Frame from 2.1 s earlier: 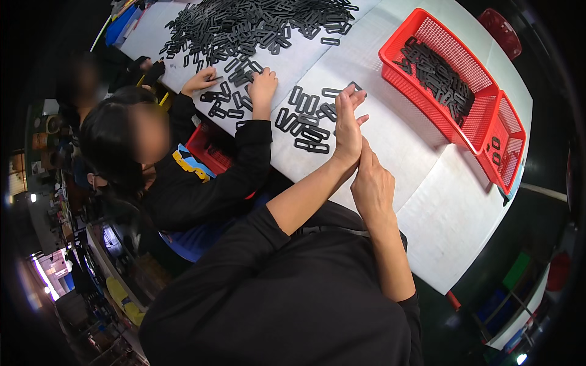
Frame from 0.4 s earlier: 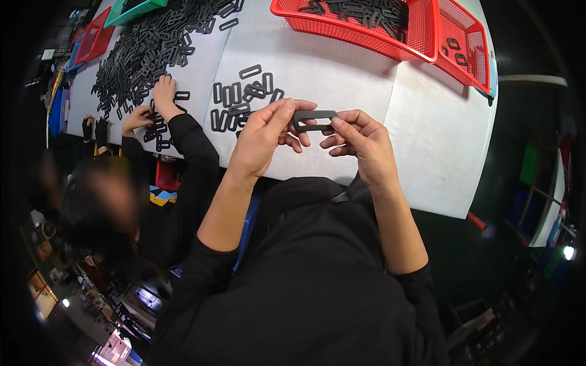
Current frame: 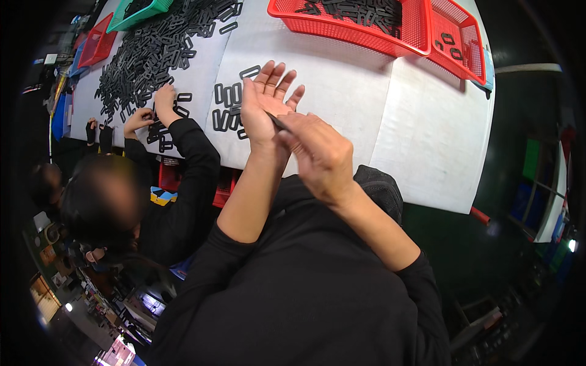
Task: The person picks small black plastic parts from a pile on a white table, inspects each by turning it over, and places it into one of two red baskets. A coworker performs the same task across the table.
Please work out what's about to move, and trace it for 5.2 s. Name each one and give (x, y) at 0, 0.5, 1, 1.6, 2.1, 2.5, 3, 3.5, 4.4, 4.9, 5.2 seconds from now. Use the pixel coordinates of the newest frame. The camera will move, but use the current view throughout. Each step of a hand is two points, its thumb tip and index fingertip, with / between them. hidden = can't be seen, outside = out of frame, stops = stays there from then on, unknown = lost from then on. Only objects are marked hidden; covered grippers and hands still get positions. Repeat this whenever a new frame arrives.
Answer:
black plastic slotted buckle: (277, 122) (271, 128) (311, 102) (300, 102) (313, 109) (268, 105) (249, 117) hidden hidden hidden hidden
black plastic slotted buckle: hidden hidden hidden hidden (274, 71) (274, 71) (274, 71) (277, 72) (331, 116) (331, 121) (322, 108)
left hand: (245, 78)/(273, 64) (230, 82)/(262, 64) (299, 91)/(311, 83) (267, 72)/(303, 90) (315, 117)/(322, 116) (224, 69)/(249, 47) (215, 84)/(238, 67) (275, 78)/(267, 72) (313, 113)/(322, 103) (316, 111)/(324, 106) (318, 108)/(333, 105)
right hand: (286, 133)/(285, 117) (285, 145)/(280, 129) (333, 90)/(314, 92) (320, 108)/(312, 122) (320, 106)/(323, 98) (271, 116)/(265, 98) (264, 135)/(254, 113) (378, 21)/(382, 13) (347, 111)/(335, 114) (347, 115)/(336, 118) (339, 109)/(329, 112)

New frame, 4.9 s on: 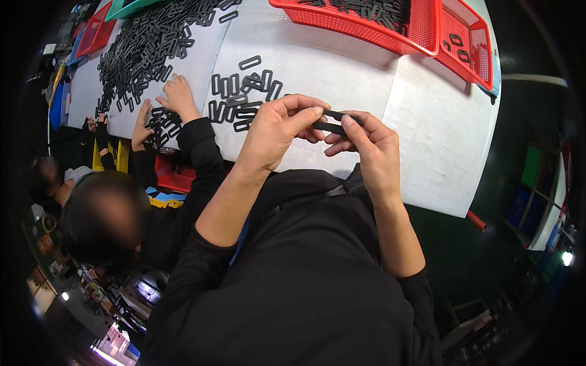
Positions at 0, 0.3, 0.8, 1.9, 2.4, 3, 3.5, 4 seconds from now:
black plastic slotted buckle: (331, 122) (322, 107) (331, 123) (326, 114) (342, 115) (358, 117) (348, 95) (340, 114)
left hand: (315, 111)/(324, 105) (317, 107)/(334, 105) (329, 108)/(332, 117) (321, 100)/(322, 104) (334, 137)/(358, 107) (332, 135)/(370, 107) (332, 117)/(364, 90) (335, 111)/(345, 111)
right hand: (348, 117)/(336, 118) (340, 109)/(329, 112) (361, 61)/(344, 36) (350, 60)/(354, 46) (350, 113)/(359, 99) (348, 109)/(353, 102) (346, 110)/(350, 100) (354, 85)/(351, 85)

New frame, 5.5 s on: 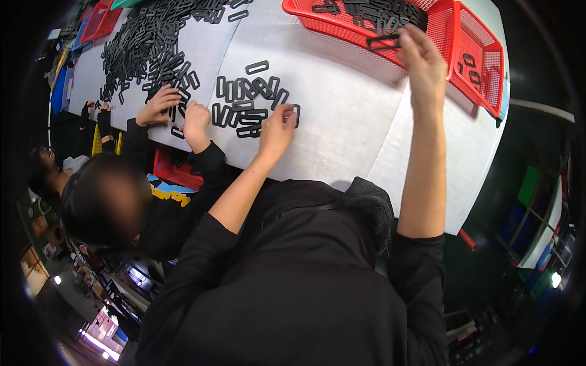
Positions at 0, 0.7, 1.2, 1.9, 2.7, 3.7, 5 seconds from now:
black plastic slotted buckle: (295, 115) (341, 120) (340, 110) (341, 138) (338, 131) (330, 122) hidden
left hand: (297, 115)/(290, 109) (341, 119)/(345, 131) (338, 112)/(335, 119) (340, 129)/(338, 139) (332, 126)/(340, 135) (322, 122)/(331, 120) (259, 75)/(252, 68)
right hand: (404, 36)/(406, 29) (354, 85)/(356, 79) (360, 84)/(356, 69) (363, 92)/(365, 66) (353, 118)/(329, 108) (343, 109)/(328, 94) (378, 81)/(371, 77)

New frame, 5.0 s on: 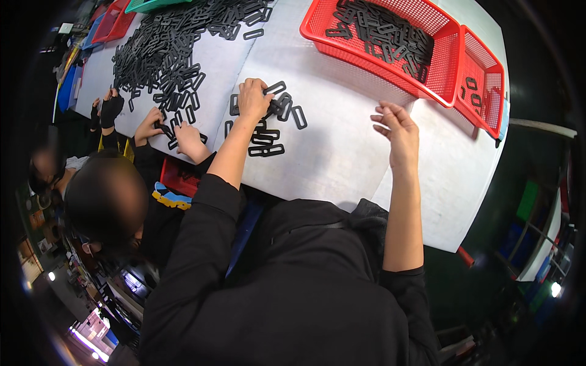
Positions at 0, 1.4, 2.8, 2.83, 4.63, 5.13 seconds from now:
black plastic slotted buckle: hidden (352, 178) (359, 159) (359, 159) (399, 62) hidden
black plastic slotted buckle: hidden (357, 124) (357, 124) (357, 124) (347, 107) (347, 125)
left hand: (271, 95)/(264, 87) (348, 139)/(342, 154) (336, 143)/(342, 155) (335, 142)/(342, 155) (345, 103)/(342, 99) (354, 118)/(345, 119)
right hand: (386, 108)/(380, 103) (355, 115)/(355, 107) (388, 148)/(363, 147) (388, 148)/(363, 147) (414, 79)/(412, 74) (401, 136)/(391, 128)

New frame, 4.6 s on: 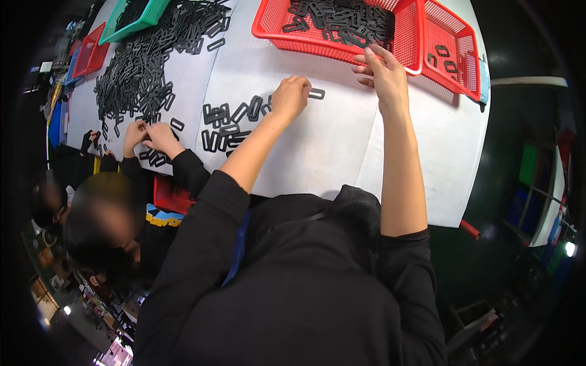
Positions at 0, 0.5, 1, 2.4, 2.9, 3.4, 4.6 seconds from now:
black plastic slotted buckle: (313, 93) (315, 111) (318, 132) (314, 152) (299, 133) (304, 142) (346, 78)
left hand: (312, 90)/(309, 87) (322, 102)/(314, 105) (314, 108)/(319, 123) (308, 121)/(317, 141) (288, 106)/(306, 118) (291, 116)/(310, 129) (293, 120)/(310, 127)
right hand: (370, 50)/(370, 48) (368, 110)/(358, 105) (348, 95)/(342, 59) (335, 73)/(347, 26) (317, 133)/(303, 139) (325, 124)/(318, 142) (364, 80)/(355, 85)

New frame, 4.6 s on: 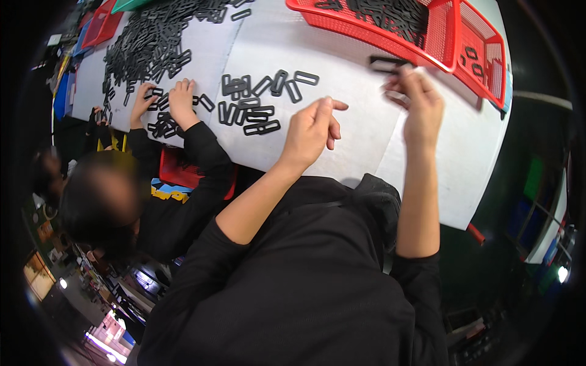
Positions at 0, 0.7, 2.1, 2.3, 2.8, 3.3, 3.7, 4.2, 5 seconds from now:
black plastic slotted buckle: (306, 78) (310, 83) (356, 125) (356, 127) (351, 122) (349, 123) (347, 126) (346, 133) (355, 129)
left hand: (326, 101)/(342, 111) (309, 87)/(305, 77) (332, 110)/(345, 119) (333, 111)/(346, 122) (325, 104)/(343, 118) (350, 115)/(351, 128) (349, 112)/(348, 125) (341, 120)/(345, 132) (357, 123)/(361, 118)
right hand: (406, 69)/(395, 73) (413, 88)/(407, 83) (378, 131)/(360, 132) (386, 130)/(359, 136) (390, 126)/(357, 133) (388, 106)/(370, 108) (363, 68)/(354, 72) (366, 66)/(358, 71) (369, 46)/(361, 58)

